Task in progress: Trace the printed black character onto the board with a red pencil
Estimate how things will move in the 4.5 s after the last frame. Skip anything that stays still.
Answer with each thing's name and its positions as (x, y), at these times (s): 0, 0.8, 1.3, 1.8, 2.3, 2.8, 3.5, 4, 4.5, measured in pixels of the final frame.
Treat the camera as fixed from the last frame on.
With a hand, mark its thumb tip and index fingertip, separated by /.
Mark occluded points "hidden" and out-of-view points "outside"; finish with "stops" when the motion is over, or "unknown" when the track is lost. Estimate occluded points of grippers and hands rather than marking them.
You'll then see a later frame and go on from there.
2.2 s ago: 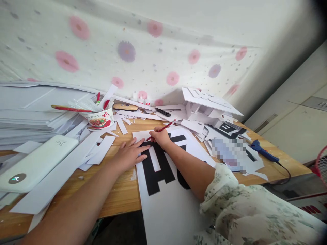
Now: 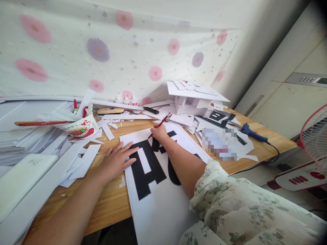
red pencil: (159, 127) (161, 126) (162, 135) (160, 141) (162, 143) (163, 151) (169, 161) (177, 170) (177, 163)
left hand: (135, 158)/(138, 149) (142, 164)/(143, 150) (142, 164)/(144, 151) (141, 164)/(143, 152) (142, 165)/(144, 150) (146, 168)/(145, 150) (146, 168)/(144, 149) unknown
right hand: (149, 126)/(150, 127) (150, 126)/(153, 130) (147, 138)/(153, 140) (145, 144)/(152, 145) (148, 145)/(154, 148) (148, 151)/(154, 155) (153, 159)/(161, 163) (156, 168)/(164, 173) (155, 165)/(161, 170)

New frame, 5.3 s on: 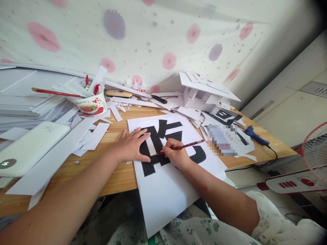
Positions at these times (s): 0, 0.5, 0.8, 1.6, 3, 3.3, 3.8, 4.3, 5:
red pencil: (181, 147) (173, 135) (165, 131) (163, 133) (169, 142) (172, 144) (172, 143) (171, 142) (162, 125)
left hand: (150, 159)/(150, 134) (150, 161)/(146, 131) (150, 161)/(144, 130) (147, 157)/(144, 132) (147, 156)/(147, 135) (147, 156)/(147, 135) unknown
right hand: (163, 148)/(170, 152) (155, 137)/(161, 139) (149, 130)/(155, 133) (148, 133)/(153, 136) (153, 143)/(158, 146) (155, 146)/(161, 150) (156, 148)/(162, 152) (156, 148)/(162, 151) (149, 127)/(154, 130)

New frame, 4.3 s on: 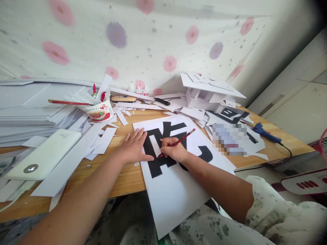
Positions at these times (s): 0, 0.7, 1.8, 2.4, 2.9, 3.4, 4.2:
red pencil: (176, 143) (167, 127) (168, 126) (169, 124) (192, 126) stops
right hand: (162, 150)/(168, 153) (154, 129)/(159, 132) (156, 130)/(159, 132) (159, 127)/(164, 128) (179, 126)/(186, 129) (177, 129)/(183, 132) (177, 126)/(183, 130)

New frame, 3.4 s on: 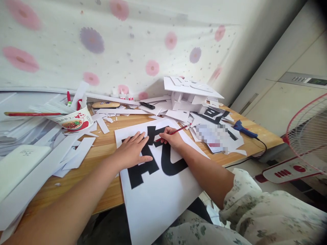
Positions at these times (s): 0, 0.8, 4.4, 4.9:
left hand: (151, 156)/(148, 137) (152, 156)/(153, 142) unknown

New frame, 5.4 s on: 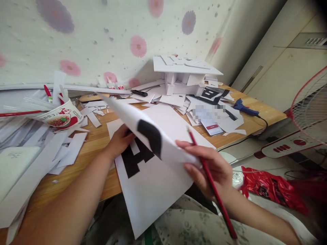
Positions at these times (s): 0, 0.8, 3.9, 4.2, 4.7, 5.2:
red pencil: (210, 180) (191, 175) hidden hidden (172, 73) (187, 156)
paper sheet with printed black character: (143, 133) (154, 161) hidden (170, 60) (175, 60) (174, 64)
right hand: (185, 168)/(186, 152) (183, 171)/(179, 153) unknown

